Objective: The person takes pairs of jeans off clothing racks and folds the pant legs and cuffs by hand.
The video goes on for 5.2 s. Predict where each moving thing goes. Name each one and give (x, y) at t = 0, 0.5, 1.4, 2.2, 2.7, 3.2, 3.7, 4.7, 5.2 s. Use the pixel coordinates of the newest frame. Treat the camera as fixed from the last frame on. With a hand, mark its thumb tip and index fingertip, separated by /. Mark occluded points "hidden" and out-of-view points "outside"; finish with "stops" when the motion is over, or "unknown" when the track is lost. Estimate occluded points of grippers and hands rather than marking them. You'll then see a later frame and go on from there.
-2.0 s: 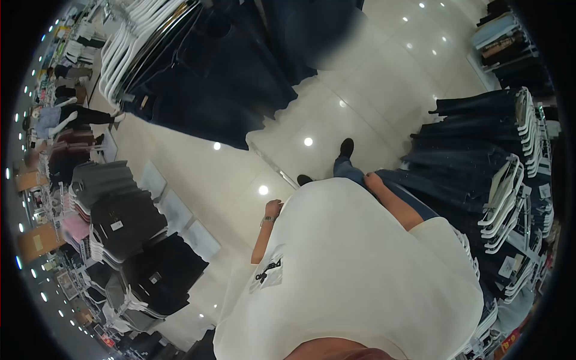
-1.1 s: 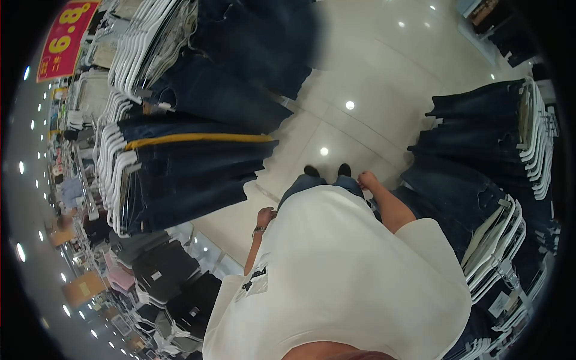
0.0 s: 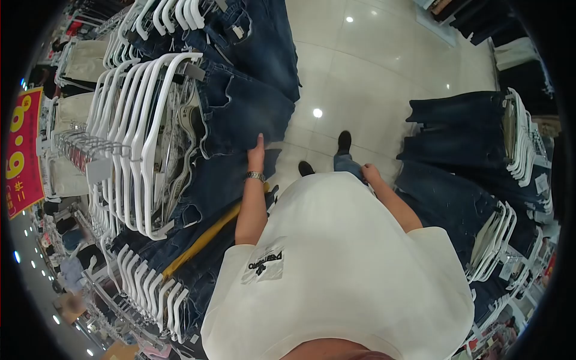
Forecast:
dark blue jeans on a white hanger: (259, 49) (259, 49) (253, 53) (260, 60) (273, 42) (269, 42) (280, 41) stops
medium blue jeans on a white hanger: hidden hidden hidden hidden outside outside (257, 5) (263, 20) (271, 15)
left hand: (261, 135)/(257, 135) (262, 149)/(268, 159) (272, 83)/(266, 86) (267, 83)/(263, 85) (315, 52)/(309, 56) (318, 18)/(311, 27) (324, 45)/(315, 46) (326, 48)/(320, 48) (325, 48)/(320, 48)
right hand: (362, 167)/(361, 170) (373, 123)/(372, 126) (344, 58)/(344, 62) (294, 22)/(290, 24) (319, 13)/(317, 18) (332, 26)/(329, 32) outside (298, 22)/(299, 26) (320, 24)/(320, 31)

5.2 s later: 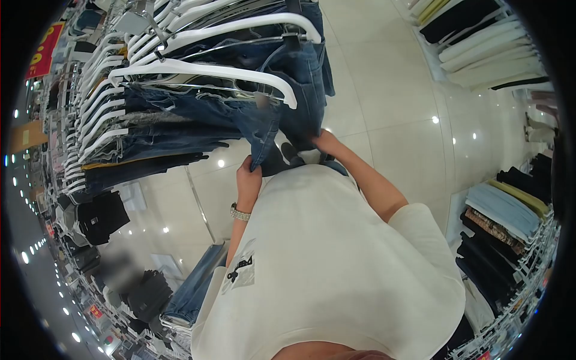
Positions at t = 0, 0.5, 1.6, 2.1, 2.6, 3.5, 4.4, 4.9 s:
dark blue jeans on a white hanger: (239, 120) (238, 118) (246, 98) (247, 95) (244, 94) (244, 96) (259, 93) (254, 80)
medium blue jeans on a white hanger: (295, 76) (297, 76) hidden hidden hidden (309, 78) (350, 113) (379, 131)
left hand: (256, 165)/(257, 158) (258, 164)/(259, 158) (265, 156)/(264, 143) (261, 147)/(263, 135) (261, 142)/(264, 132) (254, 142)/(258, 132) (284, 149)/(287, 144) (309, 82)/(302, 63)
right hand: (305, 134)/(307, 135) (306, 136)/(310, 135) (193, 31)/(199, 14) (187, 30)/(196, 13) (175, 37)/(188, 20) (322, 56)/(332, 57) (392, 101)/(399, 112) (442, 143)/(431, 145)

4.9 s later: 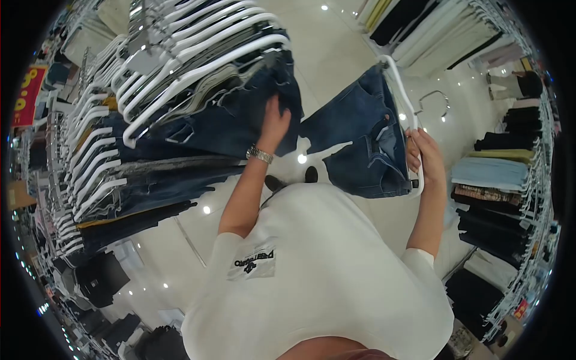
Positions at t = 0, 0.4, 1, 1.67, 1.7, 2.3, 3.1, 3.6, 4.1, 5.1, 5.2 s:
medium blue jeans on a white hanger: (360, 137) (379, 149) (349, 158) (281, 226) (276, 228) (224, 180) (226, 150) (241, 140) (253, 141) (263, 153) (264, 157)
left hand: (287, 110)/(277, 94) (328, 116)/(326, 98) (336, 140)/(344, 118) (270, 207)/(303, 221) (265, 209)/(298, 223) (158, 163)/(159, 160) (177, 156)/(167, 151) (216, 170)/(211, 165) (240, 200)/(242, 202) (259, 216)/(258, 208) (278, 217)/(279, 212)
right hand: (415, 131)/(407, 136) (400, 132)/(390, 136) (348, 155)/(342, 160) (314, 214)/(319, 213) (312, 217)/(317, 216) (224, 114)/(239, 108) (235, 67)/(239, 51) (290, 107)/(290, 104) (297, 173)/(297, 173) (324, 204)/(320, 208) (327, 212)/(321, 215)

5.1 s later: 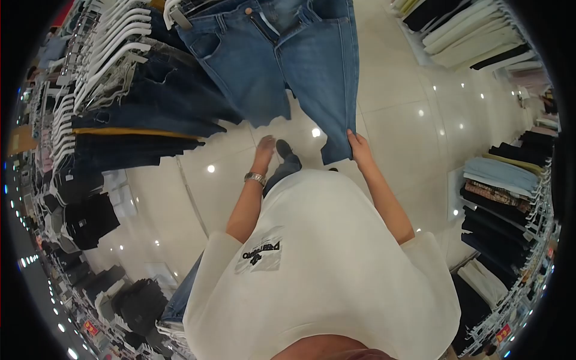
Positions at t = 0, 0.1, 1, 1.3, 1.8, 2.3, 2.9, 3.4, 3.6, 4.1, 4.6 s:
medium blue jeans on a white hanger: (292, 67) (294, 68) (311, 96) (289, 92) (294, 95) (299, 104) (308, 134) (301, 136) (297, 136) (305, 157) (299, 135)
left hand: (273, 141)/(272, 135) (295, 142)/(296, 141) (314, 184)/(320, 180) (293, 181)/(299, 176) (280, 182)/(286, 178) (282, 186)/(287, 182) (289, 204)/(295, 197) (278, 195)/(286, 188) (257, 189)/(271, 180) (253, 204)/(274, 188) (259, 188)/(267, 175)
right hand: (348, 130)/(342, 138) (350, 138)/(342, 144) (378, 160)/(365, 154) (331, 181)/(324, 178) (339, 179)/(331, 174) (341, 184)/(335, 180) (355, 178)/(340, 171) (323, 208)/(316, 201) (341, 190)/(330, 188) (372, 190)/(351, 180) (339, 185)/(332, 177)

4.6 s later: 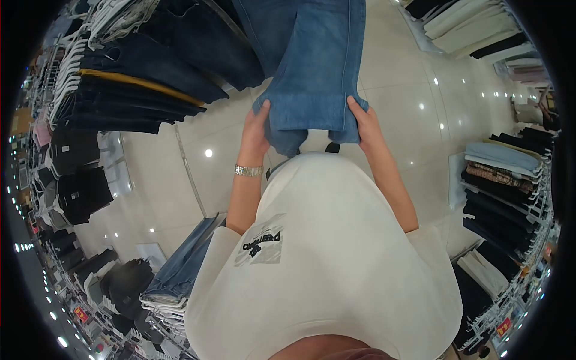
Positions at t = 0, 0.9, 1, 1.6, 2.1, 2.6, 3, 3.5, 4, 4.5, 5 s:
medium blue jeans on a white hanger: (311, 49) (306, 51) (308, 51) (321, 48) (320, 53) (321, 61) (319, 63) (320, 62) (326, 60) (323, 51) (321, 48)
left hand: (267, 101)/(275, 95) (268, 102)/(282, 98) (272, 102)/(285, 100) (291, 106)/(301, 99) (280, 112)/(288, 103) (282, 119)/(289, 116) (287, 114)/(296, 121) (284, 114)/(292, 114) (291, 118)/(285, 108) (333, 133)/(332, 111) (316, 120)/(321, 109)
right hand: (351, 98)/(342, 99) (346, 104)/(334, 105) (353, 97)/(340, 101) (365, 94)/(350, 93) (367, 108)/(358, 101) (359, 117)/(346, 111) (358, 106)/(341, 108) (363, 106)/(348, 106) (364, 103)/(348, 104) (350, 104)/(341, 106) (345, 102)/(336, 101)

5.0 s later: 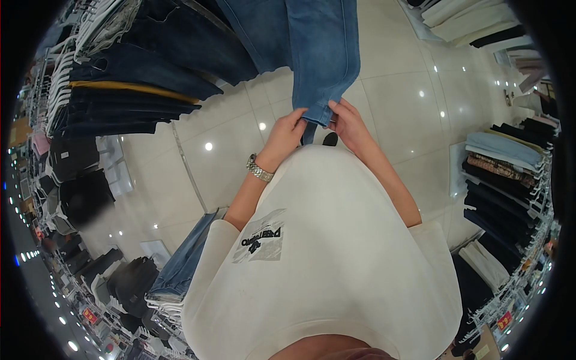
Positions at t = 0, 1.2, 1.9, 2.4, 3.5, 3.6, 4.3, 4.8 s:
medium blue jeans on a white hanger: (306, 45) (307, 50) (307, 54) (303, 56) (304, 48) (305, 48) (305, 43) (307, 43)
left hand: (304, 120)/(309, 109) (312, 131)/(314, 118) (309, 127)/(311, 121) (301, 126)/(301, 124) (309, 119)/(306, 121) (310, 118)/(306, 120) (311, 110)/(307, 113) (312, 113)/(309, 115)
right hand: (333, 101)/(324, 101) (325, 114)/(318, 109) (327, 121)/(319, 122) (323, 123)/(318, 124) (319, 116)/(318, 118) (319, 116)/(319, 118) (321, 106)/(322, 115) (324, 108)/(321, 112)

